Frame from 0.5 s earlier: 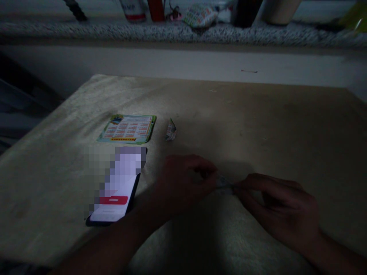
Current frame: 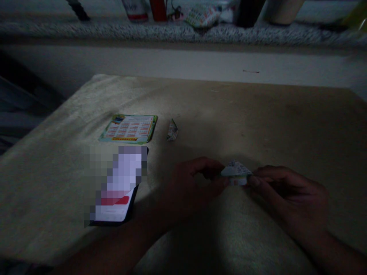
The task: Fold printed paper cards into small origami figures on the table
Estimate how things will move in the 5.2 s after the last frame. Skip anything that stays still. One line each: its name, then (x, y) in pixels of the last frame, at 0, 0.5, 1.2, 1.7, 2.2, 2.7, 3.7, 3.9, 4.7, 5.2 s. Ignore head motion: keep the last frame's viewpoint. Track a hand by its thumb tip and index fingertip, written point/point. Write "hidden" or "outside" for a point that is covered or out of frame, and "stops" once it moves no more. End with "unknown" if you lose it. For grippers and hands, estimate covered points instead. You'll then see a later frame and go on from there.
partly folded printed paper card: (236, 173) (233, 181) (235, 185) (236, 181) (230, 180) (230, 174) (246, 178) (250, 176) (252, 195) (251, 200)
left hand: (226, 181)/(224, 173) (227, 186)/(228, 180) (226, 194)/(233, 193) (223, 189)/(227, 188) (223, 175)/(226, 182) (235, 191)/(231, 168) (237, 195)/(243, 170) (228, 187)/(234, 168) (239, 208)/(243, 182) (239, 205)/(241, 197)
right hand: (249, 180)/(253, 182) (244, 186)/(244, 185) (241, 188)/(240, 190) (250, 182)/(247, 180) (241, 175)/(240, 173) (231, 190)/(231, 171) (243, 179)/(239, 166) (254, 179)/(238, 162) (238, 196)/(233, 168) (239, 187)/(235, 168)

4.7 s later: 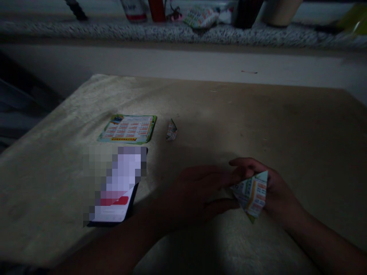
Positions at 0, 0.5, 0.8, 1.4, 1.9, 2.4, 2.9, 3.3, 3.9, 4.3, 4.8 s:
partly folded printed paper card: (252, 194) (250, 199) (248, 198) (248, 200) (235, 165) (236, 185) (236, 184) (236, 186) (236, 190) (236, 187) (237, 185)
left hand: (238, 207)/(242, 181) (238, 204)/(240, 196) (240, 205)/(241, 190) (239, 202)/(240, 197) (226, 171)/(228, 167) (219, 194)/(229, 189) (220, 190)/(225, 188) (228, 191)/(231, 192) (231, 187)/(230, 195) (230, 189)/(230, 196) (229, 185)/(230, 191)
right hand: (238, 195)/(232, 168) (238, 186)/(234, 167) (237, 188)/(233, 168) (232, 189)/(232, 168) (239, 189)/(240, 176) (246, 200)/(241, 201) (249, 195)/(243, 196) (249, 191)/(247, 199) (246, 188)/(246, 200) (246, 190)/(246, 198) (245, 187)/(249, 190)

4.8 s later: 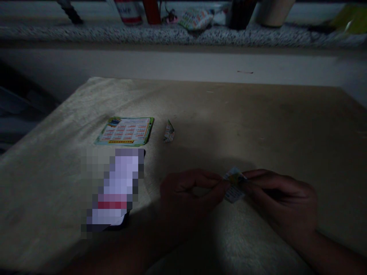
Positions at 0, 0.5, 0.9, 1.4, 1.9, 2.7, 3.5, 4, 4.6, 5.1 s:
partly folded printed paper card: (233, 185) (232, 187) (229, 190) (227, 191) (227, 191) (227, 196) (233, 203) (234, 204) (231, 205) (231, 196)
left hand: (225, 185)/(226, 191) (229, 186)/(220, 169) (232, 185)/(231, 188) (228, 183)/(227, 186) (227, 183)/(228, 186) (225, 184)/(224, 189) (227, 195)/(227, 200) (226, 195)/(225, 199) (227, 196)/(223, 200) (224, 187)/(219, 190)
right hand: (241, 186)/(245, 190) (239, 186)/(245, 191) (237, 190)/(243, 195) (229, 187)/(232, 194) (229, 189)/(231, 193) (235, 188)/(234, 195) (233, 194)/(230, 196) (237, 189)/(227, 189) (229, 191)/(234, 203) (237, 183)/(230, 194)

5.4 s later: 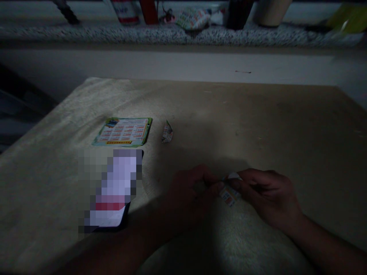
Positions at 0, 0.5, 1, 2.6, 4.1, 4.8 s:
partly folded printed paper card: (230, 190) (236, 209) (236, 207) (227, 195) (236, 188) (234, 205)
left hand: (221, 185)/(218, 190) (236, 208)/(230, 227) (239, 204)/(243, 224) (224, 184)/(225, 204) (225, 180)/(216, 203) (228, 205)/(213, 220)
right hand: (228, 185)/(229, 193) (231, 199)/(234, 214) (233, 195)/(240, 214) (245, 200)/(234, 213) (230, 191)/(228, 198) (229, 206)/(229, 207)

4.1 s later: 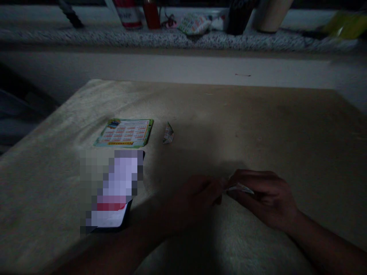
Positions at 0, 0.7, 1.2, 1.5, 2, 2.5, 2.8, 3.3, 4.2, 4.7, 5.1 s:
partly folded printed paper card: (236, 189) (234, 206) (237, 224) (232, 209) (232, 208) (233, 204) (232, 199) (234, 199) (233, 199) (230, 194) (229, 191)
left hand: (225, 181)/(217, 204) (229, 206)/(214, 220) (235, 214)/(208, 223) (229, 202)/(211, 216) (227, 201)/(215, 214) (228, 201)/(218, 215) (228, 201)/(218, 215) (228, 204)/(215, 217) (226, 204)/(214, 215) (224, 201)/(213, 213) (223, 197)/(211, 211)
right hand: (230, 192)/(229, 199) (229, 206)/(230, 207) (235, 212)/(229, 219) (232, 199)/(218, 197) (236, 193)/(222, 192) (232, 189)/(226, 190) (234, 189)/(231, 186) (234, 187)/(234, 189) (236, 187)/(234, 190) (235, 189)/(233, 192) (237, 189)/(234, 189)

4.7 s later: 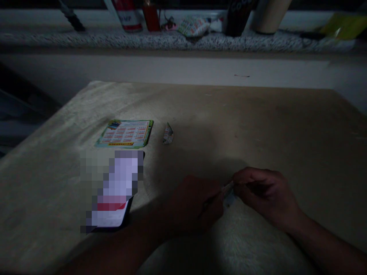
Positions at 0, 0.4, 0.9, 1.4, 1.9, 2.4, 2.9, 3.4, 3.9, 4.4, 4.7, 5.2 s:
partly folded printed paper card: (229, 193) (228, 191) (226, 189) (227, 188) (227, 188) (228, 189) (227, 188) (228, 187) (229, 188) (230, 189) (230, 186) (228, 183)
left hand: (223, 200)/(212, 212) (222, 197)/(210, 211) (221, 195)/(210, 208) (219, 194)/(212, 207) (220, 194)/(216, 208) (220, 195)/(213, 209) (222, 194)/(212, 208) (221, 194)/(213, 206) (220, 194)/(213, 207) (223, 195)/(213, 208) (225, 191)/(215, 204) (222, 187)/(216, 202)
right hand: (234, 189)/(232, 192) (236, 188)/(233, 189) (233, 188)/(232, 191) (236, 185)/(229, 172) (236, 186)/(230, 176) (238, 186)/(234, 173) (237, 187)/(237, 182) (234, 193)/(238, 176) (233, 195)/(237, 173) (232, 190)/(235, 179) (233, 190)/(234, 172) (234, 190)/(237, 176)

